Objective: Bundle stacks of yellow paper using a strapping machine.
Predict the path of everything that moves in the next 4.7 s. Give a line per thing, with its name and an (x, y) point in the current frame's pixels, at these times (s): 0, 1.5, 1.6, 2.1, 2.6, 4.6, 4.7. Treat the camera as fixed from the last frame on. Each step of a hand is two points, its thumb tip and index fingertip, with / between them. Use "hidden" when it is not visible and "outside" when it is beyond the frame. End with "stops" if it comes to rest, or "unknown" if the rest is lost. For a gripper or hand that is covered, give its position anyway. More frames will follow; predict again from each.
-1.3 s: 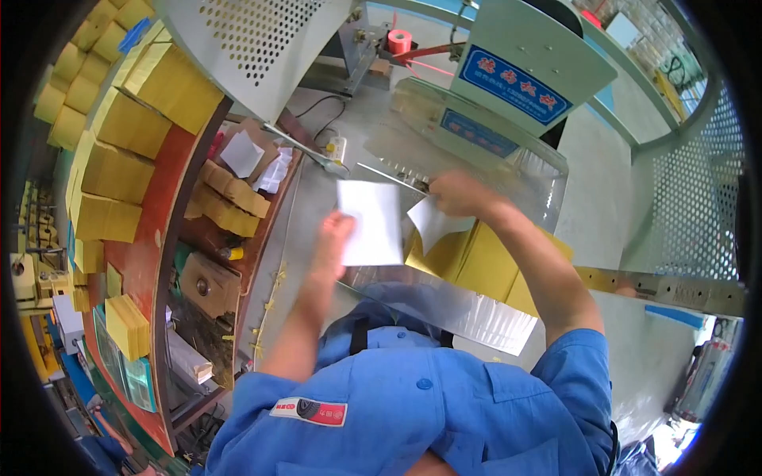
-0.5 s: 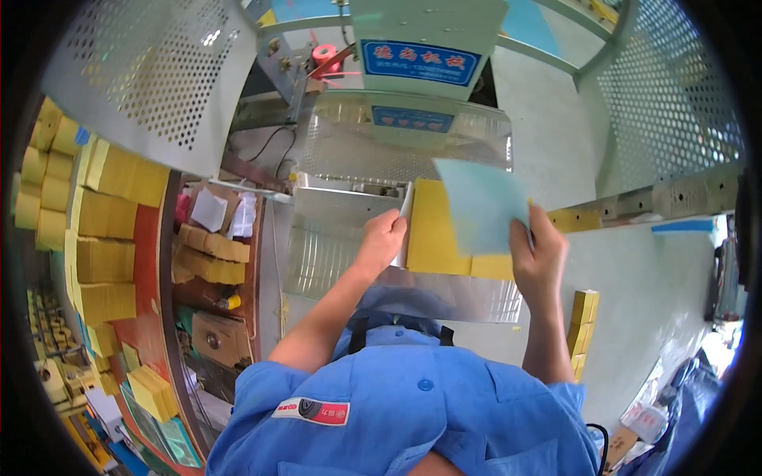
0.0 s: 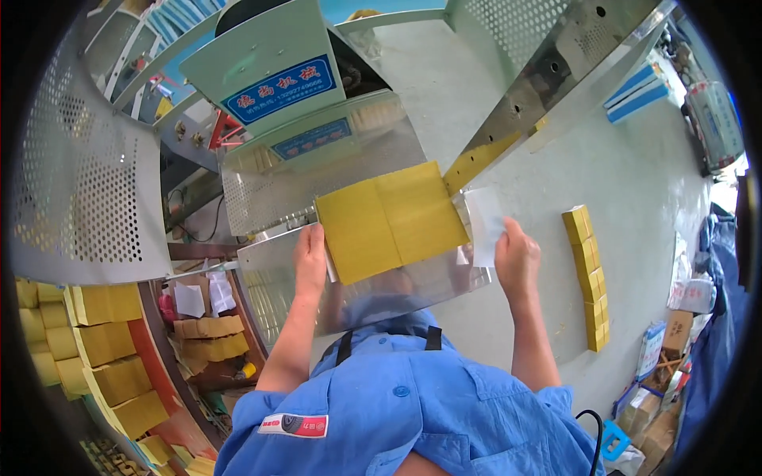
yellow paper stack: (391, 221) (372, 237) (375, 236) (377, 236) (376, 237) (398, 214) (399, 215)
white paper sheet: (483, 225) (438, 208) (442, 204) (442, 218) hidden hidden hidden
left hand: (317, 227)/(323, 231) (300, 236)/(315, 233) (308, 233)/(320, 234) (310, 231)/(321, 231) (306, 236)/(328, 230) (375, 266)/(349, 235) (376, 266)/(347, 234)
right hand: (509, 236)/(509, 220) (450, 233)/(441, 211) (454, 225)/(445, 204) (445, 209)/(433, 202) (443, 211)/(432, 206) (464, 210)/(466, 206) (467, 213)/(468, 208)

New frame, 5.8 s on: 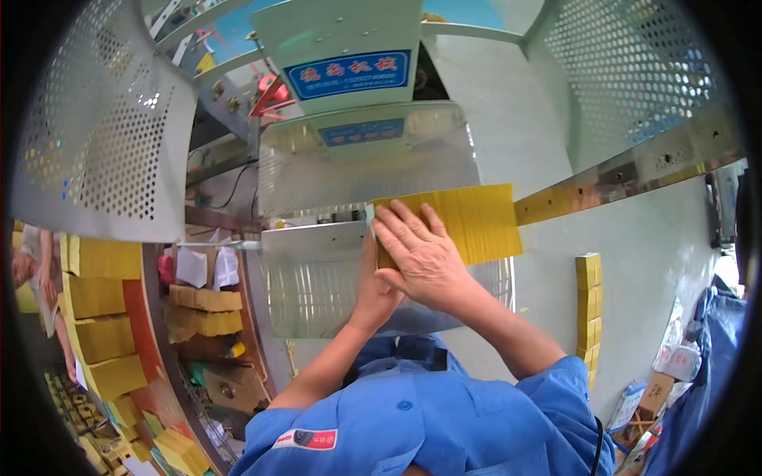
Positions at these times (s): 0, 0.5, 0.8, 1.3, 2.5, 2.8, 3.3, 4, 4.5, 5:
yellow paper stack: (449, 226) (440, 230) (436, 225) (417, 254) (417, 251) (417, 249) (422, 212) (422, 211) (422, 209) (421, 203)
left hand: (408, 271)/(376, 229) (400, 274)/(378, 229) (396, 275)/(377, 236) (361, 246)/(363, 249) (345, 246)/(366, 233) unknown
right hand: (385, 276)/(381, 222) (492, 265)/(504, 244) (477, 260)/(484, 242) (470, 250)/(475, 242) (484, 240)/(472, 224) (480, 240)/(469, 222) (482, 204)/(470, 189) (482, 205)/(470, 190) (482, 206)/(465, 193) (476, 195)/(464, 191)

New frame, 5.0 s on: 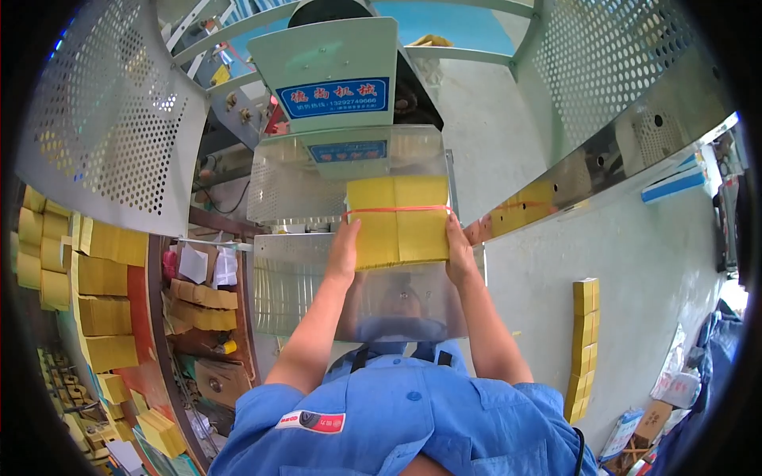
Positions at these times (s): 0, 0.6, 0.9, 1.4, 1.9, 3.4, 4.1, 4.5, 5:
yellow paper stack: (398, 220) (405, 221) (384, 256) (377, 293) (380, 291) (578, 448) (608, 431) (617, 379) (597, 324)
white paper sheet: hidden hidden hidden hidden hidden hidden hidden (618, 349) (596, 297)
left hand: (355, 222)/(359, 210) (361, 217)/(368, 206) (326, 258)/(338, 250) (318, 296)/(321, 288) (324, 289)/(325, 285) (589, 420)/(585, 418) (620, 412)/(616, 405) (621, 364)/(616, 353) (602, 311)/(595, 299)
right hand: (451, 215)/(441, 211) (459, 219)/(446, 210) (447, 250)/(430, 240) (439, 286)/(434, 278) (442, 284)/(439, 283) (575, 472)/(578, 459) (600, 452)/(600, 443) (617, 399)/(614, 389) (598, 343)/(594, 336)

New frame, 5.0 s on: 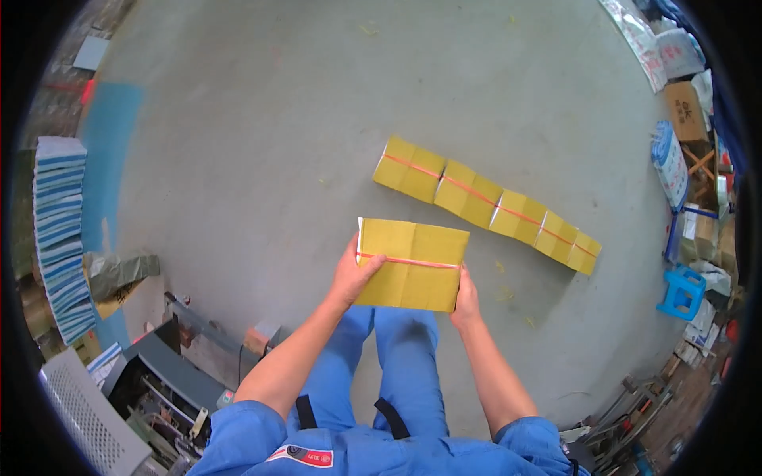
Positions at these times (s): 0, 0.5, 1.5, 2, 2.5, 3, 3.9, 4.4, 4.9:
yellow paper stack: (411, 264) (413, 176) (403, 172) (403, 172) (403, 172) hidden hidden hidden hidden
white paper sheet: (360, 238) (380, 152) (376, 158) hidden hidden hidden hidden hidden hidden
left hand: (384, 255)/(369, 232) (400, 168)/(388, 154) (322, 268)/(303, 247) (336, 406)/(346, 403) outside outside outside outside outside
right hand: (463, 264)/(448, 254) (452, 187)/(442, 180) (460, 306)/(464, 303) (411, 365)/(402, 357) outside outside outside (226, 461)/(219, 455) (230, 474)/(227, 473)

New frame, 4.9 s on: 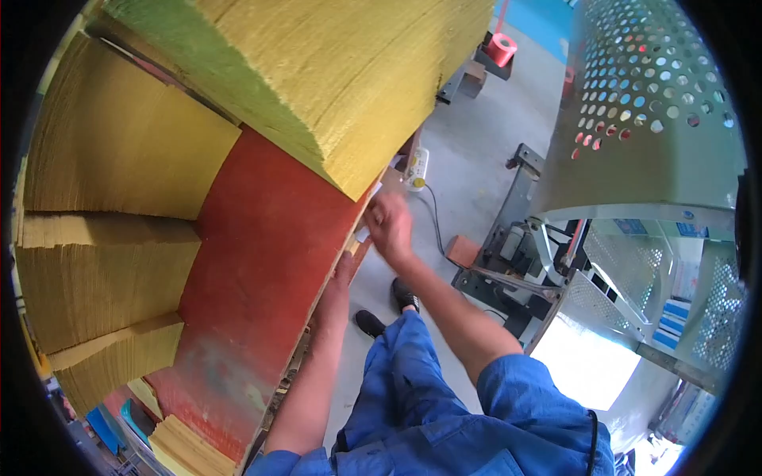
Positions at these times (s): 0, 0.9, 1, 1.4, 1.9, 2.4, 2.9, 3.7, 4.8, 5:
yellow paper stack: (114, 363) (114, 363) (114, 363) (114, 363) (114, 363) (114, 363) (114, 363) (123, 327) (177, 442) (193, 436)
white paper sheet: (367, 220) (356, 275) (354, 276) (358, 282) (279, 445) (56, 304) (61, 309) (99, 311) (162, 443) (184, 451)
white paper sheet: hidden hidden (394, 161) (398, 158) (408, 351) (248, 400) (144, 427) (96, 362) (273, 405) (295, 392)
left hand: (348, 262)/(348, 258) (331, 283)/(334, 280) (333, 286)/(336, 282) (347, 300)/(349, 300) (272, 468)/(270, 460) (55, 342)/(40, 308) (64, 339)/(52, 312) (64, 266)/(66, 259) (117, 415)/(78, 377) (143, 434)/(101, 391)
right hand: (363, 213)/(369, 210) (355, 166)/(358, 167) (357, 168)/(361, 171) (390, 168)/(391, 164) (444, 346)/(439, 356) (298, 399)/(287, 396) (171, 440)/(121, 404) (114, 380)/(79, 320) (298, 405)/(289, 398) (306, 404)/(296, 395)

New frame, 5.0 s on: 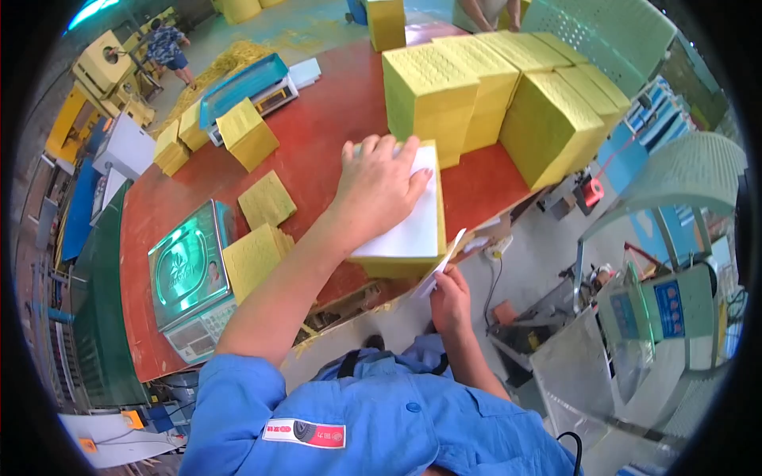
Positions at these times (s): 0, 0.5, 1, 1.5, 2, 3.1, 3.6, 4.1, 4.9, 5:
yellow paper stack: (399, 220) (391, 272) (392, 256) (386, 257) (384, 246) (563, 417) (572, 410) stops
white paper sheet: (402, 214) (382, 279) (380, 270) (374, 270) (373, 251) hidden hidden hidden hidden hidden
white paper sheet: (441, 263) (412, 317) (413, 297) (423, 292) (420, 287) (587, 447) (593, 439) (596, 432) hidden hidden
left hand: (422, 175)/(412, 143) (422, 246)/(433, 205) (412, 239)/(430, 200) (407, 244)/(419, 196) (380, 232)/(391, 200) (564, 391)/(573, 383) (572, 372)/(571, 372) (578, 386)/(579, 373) stops
right hand: (440, 275)/(437, 267) (416, 327)/(414, 317) (405, 282)/(395, 268) (411, 264)/(401, 251) (415, 271)/(407, 258) (584, 439)/(589, 431) (596, 442)/(592, 433) (593, 440)/(593, 430) (593, 435)/(590, 426) (597, 434)/(592, 424)

